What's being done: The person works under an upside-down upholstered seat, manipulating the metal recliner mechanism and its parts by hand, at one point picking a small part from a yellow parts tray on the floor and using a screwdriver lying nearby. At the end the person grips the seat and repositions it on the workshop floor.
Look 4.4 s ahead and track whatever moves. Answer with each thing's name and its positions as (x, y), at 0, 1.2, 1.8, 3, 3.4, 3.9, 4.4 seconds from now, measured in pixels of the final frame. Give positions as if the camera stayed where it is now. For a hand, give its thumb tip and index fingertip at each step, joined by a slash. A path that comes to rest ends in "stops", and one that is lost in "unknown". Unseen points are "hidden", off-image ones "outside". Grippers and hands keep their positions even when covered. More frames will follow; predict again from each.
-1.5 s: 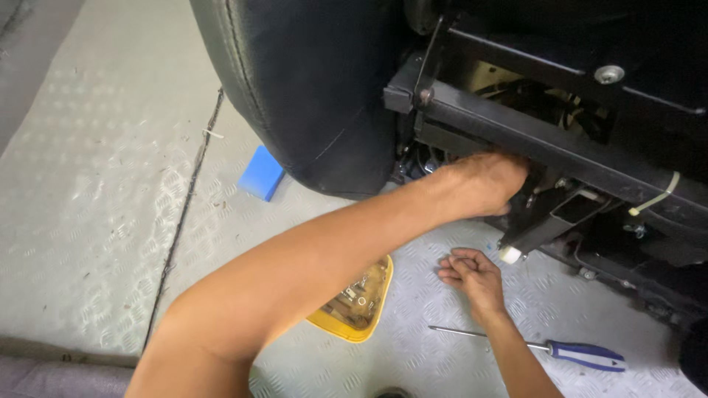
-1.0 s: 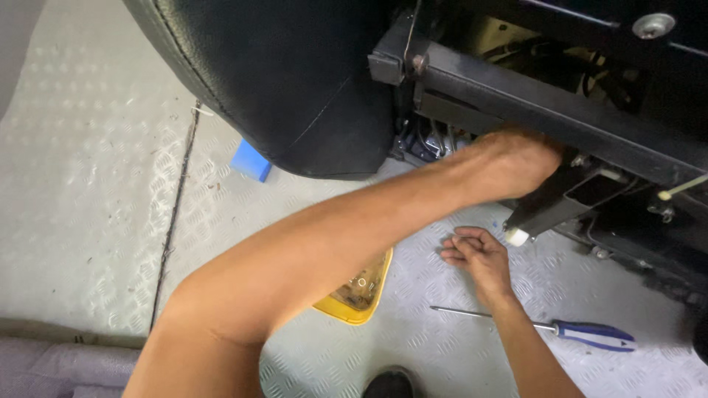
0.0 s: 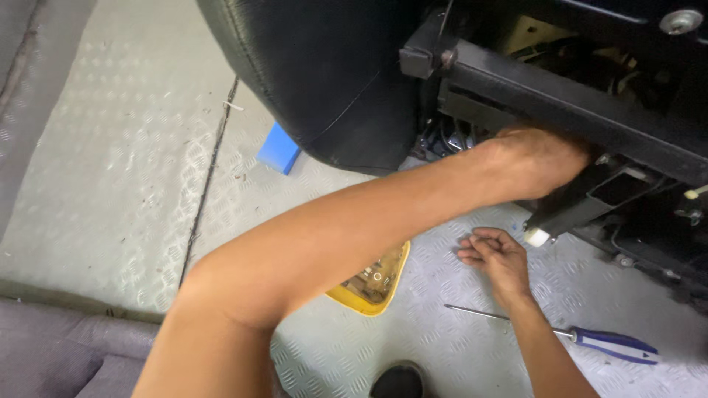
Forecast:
left hand: (569, 166)/(588, 155) (571, 164)/(604, 142) (565, 157)/(587, 150) (518, 169)/(545, 164) (525, 179)/(522, 178) (509, 170)/(518, 162) (530, 183)/(541, 177)
right hand: (475, 238)/(475, 233) (478, 239)/(477, 235) (477, 238)/(476, 234) (471, 247)/(469, 241) stops

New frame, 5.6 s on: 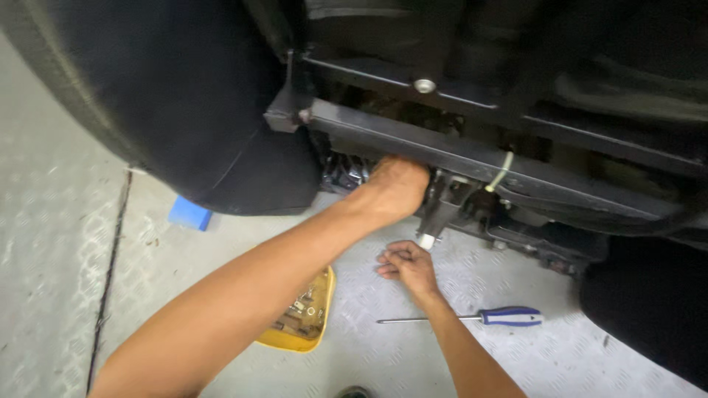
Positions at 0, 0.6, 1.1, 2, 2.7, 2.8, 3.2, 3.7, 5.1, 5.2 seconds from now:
black plastic control box: (368, 146) (368, 146) (368, 146) (368, 146) (380, 157) (380, 158) (371, 163) stops
left hand: (417, 182)/(418, 178) (422, 184)/(442, 179) (424, 184)/(425, 178) (383, 285)/(375, 275) (371, 133)/(378, 148) (368, 139)/(376, 156) (366, 145)/(370, 153) (362, 148)/(368, 167) (363, 124)/(366, 96) (359, 118)/(364, 102)
right hand: (389, 254)/(388, 249) (391, 254)/(391, 250) (391, 252)/(391, 248) (418, 255)/(414, 250) (393, 271)/(399, 267) (392, 271)/(399, 268) (393, 272)/(400, 267) (373, 238)/(376, 223) (399, 160)/(392, 165) (399, 161)/(392, 169)

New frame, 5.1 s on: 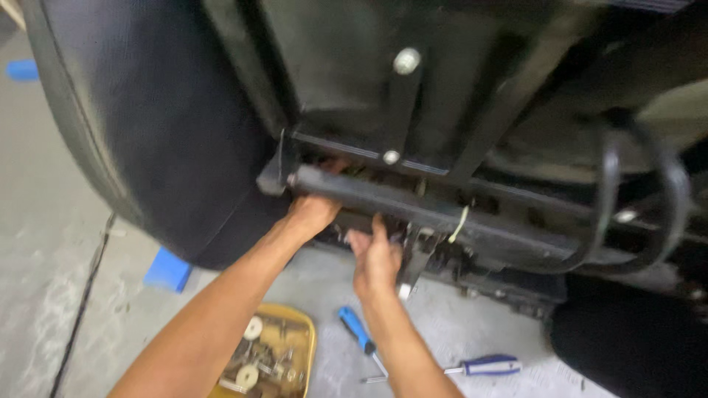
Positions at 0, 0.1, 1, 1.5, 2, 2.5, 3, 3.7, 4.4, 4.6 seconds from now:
left hand: (343, 186)/(345, 163) (340, 181)/(344, 167) (347, 165)/(352, 156) (349, 171)/(354, 155) (339, 180)/(339, 169) (348, 194)/(345, 172) (349, 185)/(344, 164) (337, 182)/(336, 171) (354, 195)/(353, 162) (366, 202)/(366, 168)
right hand: (378, 217)/(372, 222) (377, 218)/(372, 225) (384, 216)/(378, 225) (386, 216)/(377, 223) (385, 218)/(374, 225) (380, 223)/(379, 234) (379, 222)/(378, 234) (381, 224)/(385, 236) (380, 227)/(379, 236) (377, 228)/(381, 232)

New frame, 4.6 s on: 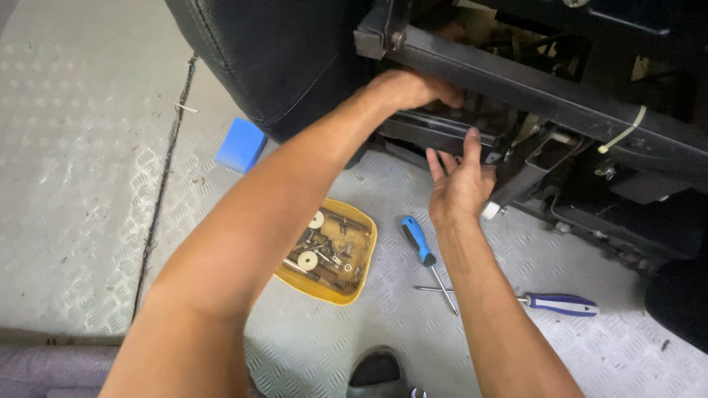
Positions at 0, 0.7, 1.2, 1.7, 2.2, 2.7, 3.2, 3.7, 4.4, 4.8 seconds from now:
black plastic control box: (434, 132) (447, 140) (432, 137) (432, 137) (430, 136) (434, 136) (436, 131) (440, 133) (437, 132) (431, 138)
left hand: (459, 102)/(470, 55) (452, 104)/(445, 84) (476, 108)/(473, 97) (401, 95)/(412, 75) (419, 84)/(417, 77) (426, 85)/(418, 80) (415, 93)/(422, 71) (411, 102)/(413, 93) (430, 108)/(427, 91) (434, 105)/(428, 90)
right hand: (471, 133)/(471, 140) (457, 139)/(466, 138) (460, 140)/(459, 146) (456, 140)/(453, 147) (459, 139)/(460, 157) (464, 138)/(467, 151) (461, 134)/(477, 147) (452, 134)/(465, 140) stops

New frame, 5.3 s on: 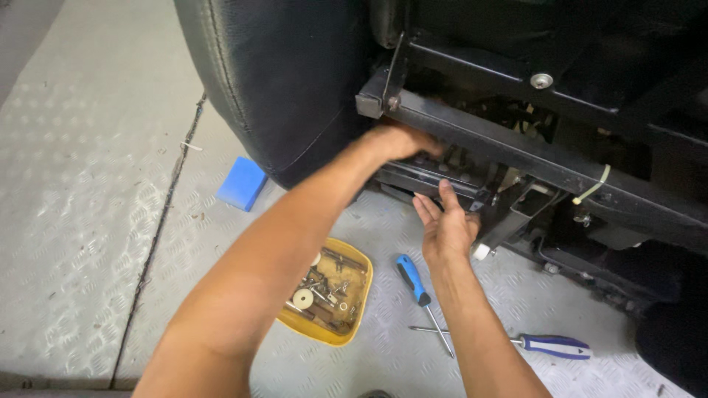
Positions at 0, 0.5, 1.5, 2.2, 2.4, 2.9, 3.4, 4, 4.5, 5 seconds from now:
left hand: (437, 155)/(441, 125) (429, 161)/(433, 146) (430, 154)/(427, 141) (430, 151)/(434, 131) (427, 155)/(432, 136) (422, 150)/(429, 117) (424, 154)/(427, 126) (446, 160)/(442, 118) (449, 167)/(450, 114) (457, 165)/(459, 113)
right hand: (443, 185)/(455, 189) (451, 187)/(451, 191) (447, 186)/(437, 183) (423, 176)/(422, 170) (424, 177)/(421, 174) (414, 179)/(420, 186) (421, 183)/(430, 181) (440, 183)/(433, 195) (435, 185)/(425, 197) (444, 186)/(424, 199)

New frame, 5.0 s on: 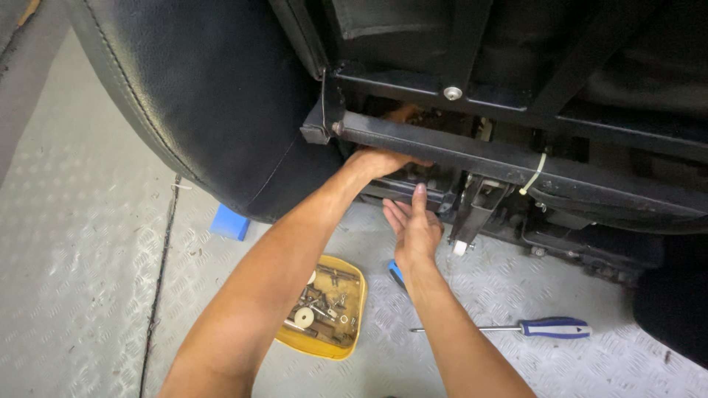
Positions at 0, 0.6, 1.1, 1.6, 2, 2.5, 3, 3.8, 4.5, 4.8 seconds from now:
black plastic control box: (405, 195) (404, 196) (402, 191) (402, 190) (405, 192) (407, 193) (406, 192) (405, 193) (416, 189) (418, 187)
left hand: (429, 166)/(424, 115) (415, 169)/(412, 129) (398, 167)/(403, 130) (393, 158)/(392, 128) (380, 155)/(388, 128) (381, 165)/(386, 127) (390, 167)/(392, 151) (392, 164)/(393, 126) (418, 168)/(412, 165) (409, 177)/(408, 178)
right hand: (422, 187)/(406, 202) (407, 193)/(406, 205) (407, 190)/(404, 200) (401, 191)/(406, 193) (394, 189)/(403, 190) (398, 193)/(409, 200) (411, 195)/(419, 202) (416, 196)/(425, 204) (419, 194)/(422, 202) (415, 191)/(421, 200)

